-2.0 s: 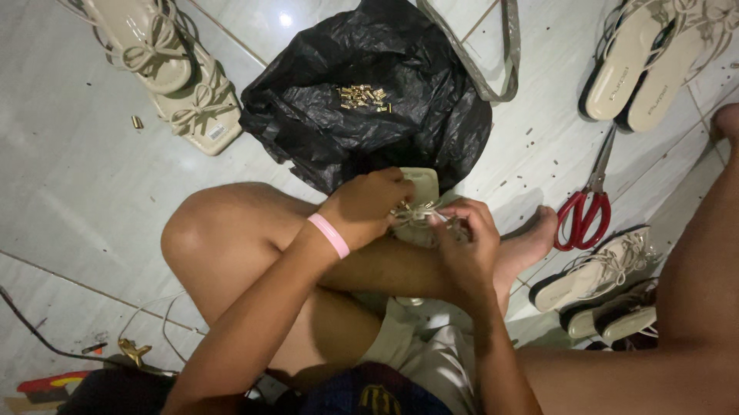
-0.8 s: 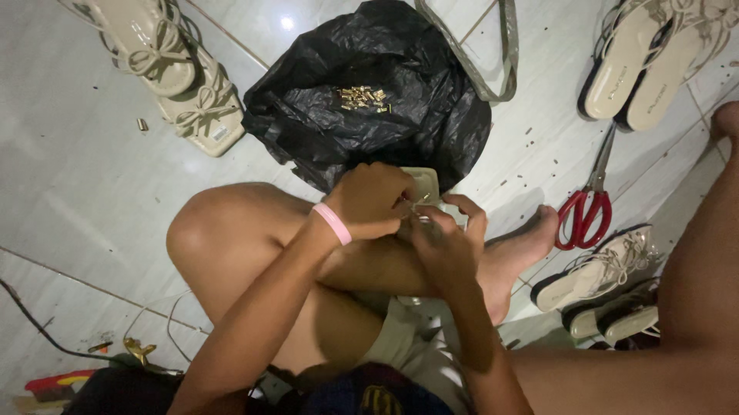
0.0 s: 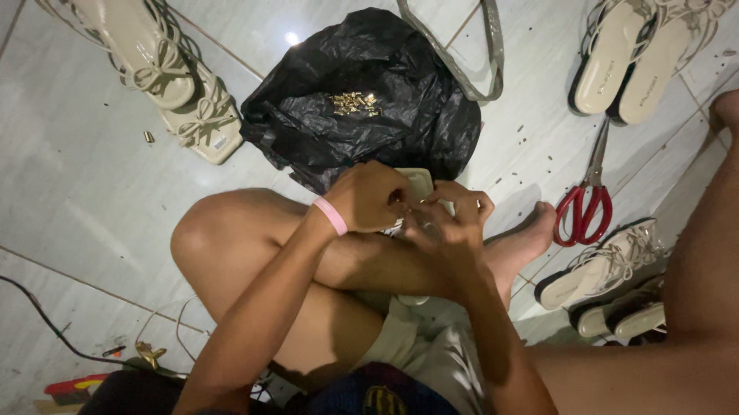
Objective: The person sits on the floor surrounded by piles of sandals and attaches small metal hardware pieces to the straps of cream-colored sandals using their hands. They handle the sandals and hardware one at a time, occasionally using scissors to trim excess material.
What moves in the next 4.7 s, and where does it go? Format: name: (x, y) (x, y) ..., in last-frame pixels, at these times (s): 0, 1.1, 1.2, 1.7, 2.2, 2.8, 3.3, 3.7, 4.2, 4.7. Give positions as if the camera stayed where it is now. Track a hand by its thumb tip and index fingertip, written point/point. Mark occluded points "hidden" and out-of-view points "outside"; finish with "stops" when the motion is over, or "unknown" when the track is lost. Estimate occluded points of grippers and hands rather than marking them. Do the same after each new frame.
left hand: (398, 207)/(403, 203) (397, 205)/(401, 199) (396, 206)/(400, 200) (402, 209)/(404, 182) (402, 177)/(396, 157) (400, 177)/(393, 158) (397, 185)/(394, 176) (400, 200)/(396, 191) stops
right hand: (409, 219)/(417, 205) (415, 216)/(411, 212) (415, 214)/(412, 215) (414, 227)/(425, 200) (418, 225)/(415, 205) (429, 230)/(428, 201) (440, 208)/(440, 195) (429, 210)/(431, 201) (429, 213)/(427, 200) (446, 205)/(440, 196)

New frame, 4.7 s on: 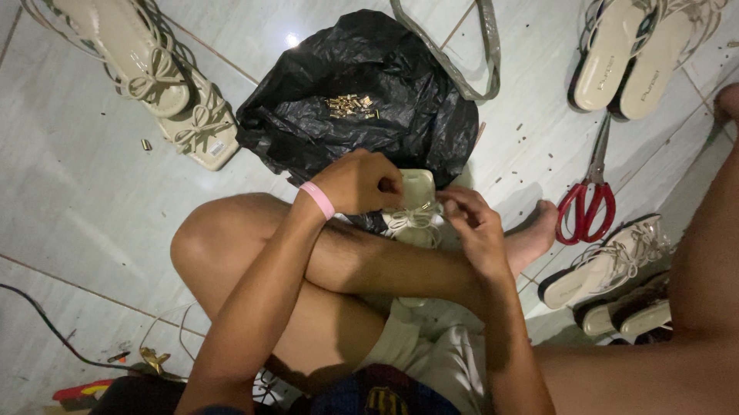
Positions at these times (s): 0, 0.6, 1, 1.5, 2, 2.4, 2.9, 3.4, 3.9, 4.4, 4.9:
cream strappy sandal: (413, 221) (415, 224) (415, 224) (415, 224) (418, 229) (423, 244) (606, 219) (621, 253) (616, 274) stops
cream strappy sandal: (129, 48) (129, 48) (129, 48) (47, 5) (292, 98) (260, 124) (328, 113) (545, 169) (565, 211) (637, 187) (568, 188)
cream strappy sandal: (191, 114) (191, 114) (216, 112) (258, 108) (307, 103) (287, 120) (326, 133) (437, 166) (461, 205) (454, 186) (367, 109)
left hand: (400, 203)/(393, 191) (316, 63)/(314, 67) (185, 34)/(109, 17) (174, 12)/(72, 12) (310, 103)/(230, 79) (299, 91)/(212, 71) (333, 106)/(262, 83) (473, 176)/(461, 143) (459, 217)/(492, 179) (426, 194)/(443, 144) (356, 127)/(351, 108)
right hand: (447, 205)/(440, 196) (443, 194)/(441, 187) (449, 168)/(450, 160) (429, 138)/(427, 137) (400, 192)/(423, 152) (410, 201)/(416, 168) (588, 184)/(643, 164) (599, 225)/(643, 224) (520, 170)/(528, 146) (606, 177)/(628, 152) (551, 167)/(568, 140)

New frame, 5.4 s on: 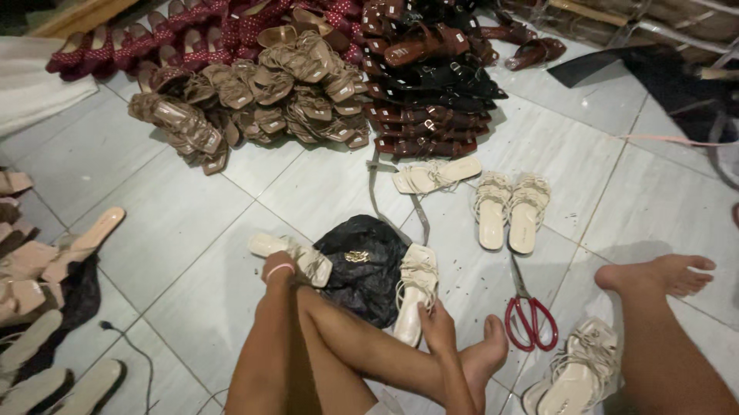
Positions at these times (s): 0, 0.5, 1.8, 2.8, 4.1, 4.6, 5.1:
cream strappy sandal: (415, 294) (407, 303) (413, 304) (413, 313) (406, 307) stops
left hand: (297, 261)/(289, 258) (334, 254)/(331, 241) (395, 285)/(399, 287) (428, 289)/(433, 288) (418, 296)/(417, 297) (415, 302)/(411, 300) (414, 300)/(413, 300)
right hand: (415, 295)/(419, 292) (407, 324)/(420, 325) (481, 311)/(488, 306) (438, 311)/(439, 308) (418, 305)/(422, 305) (415, 311)/(418, 304) (413, 312)/(417, 306)

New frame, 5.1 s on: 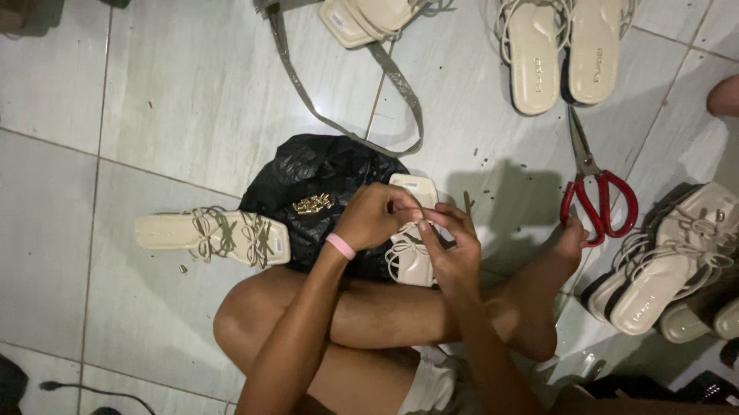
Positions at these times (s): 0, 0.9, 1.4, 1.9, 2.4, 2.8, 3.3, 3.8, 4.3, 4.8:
small gold metal cord tip: hidden hidden hidden hidden hidden hidden hidden (335, 200) (370, 200) (406, 201)
left hand: (419, 215)/(417, 213) (411, 218)/(412, 219) (413, 224)/(414, 218) (414, 224)/(415, 219) (412, 223)/(414, 216) (413, 214)/(416, 209) (347, 179)/(340, 175) (332, 204)/(335, 197) (376, 188)/(380, 175) (402, 199)/(407, 191)

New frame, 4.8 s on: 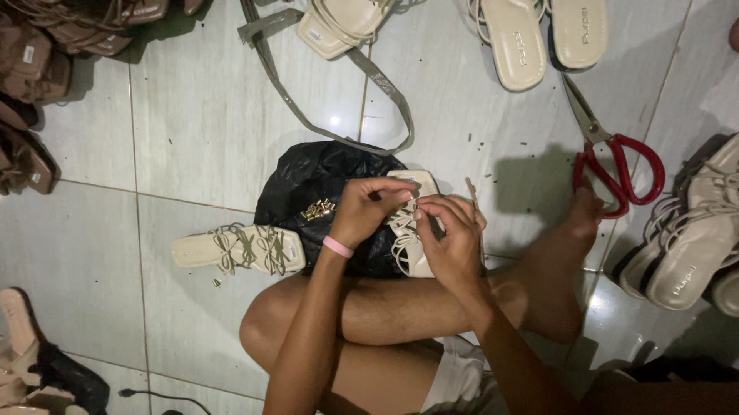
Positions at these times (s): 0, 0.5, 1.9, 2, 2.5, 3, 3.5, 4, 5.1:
cream strappy sandal: (412, 231) (416, 231) (418, 233) (418, 232) (420, 233) (424, 230) stops
small gold metal cord tip: (413, 196) (421, 201) (422, 209) (421, 212) (422, 213) (431, 206) (437, 204) (441, 202) (442, 201)
left hand: (409, 195)/(414, 186) (418, 201)/(421, 192) (419, 206)/(417, 204) (418, 205)/(418, 204) (422, 209)/(420, 207) (427, 214)/(427, 192) (430, 217)/(429, 207) (430, 215)/(434, 203) (430, 213)/(434, 203)
right hand: (418, 214)/(422, 210) (419, 214)/(424, 211) (424, 219)/(430, 211) (424, 224)/(429, 212) (425, 223)/(431, 214) (436, 217)/(436, 205) (455, 198)/(451, 180) (452, 201)/(450, 192) (452, 204)/(447, 190)

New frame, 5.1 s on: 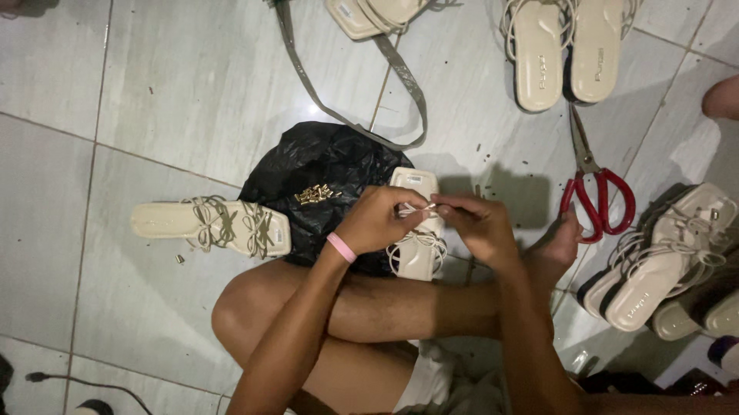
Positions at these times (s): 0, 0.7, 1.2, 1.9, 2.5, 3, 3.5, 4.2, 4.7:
left hand: (423, 215)/(427, 206) (424, 218)/(427, 208) (423, 218)/(424, 210) (423, 218)/(422, 208) (423, 219)/(421, 209) (423, 222)/(422, 214) (424, 218)/(423, 209) (397, 183)/(391, 166) (358, 166)/(355, 174)

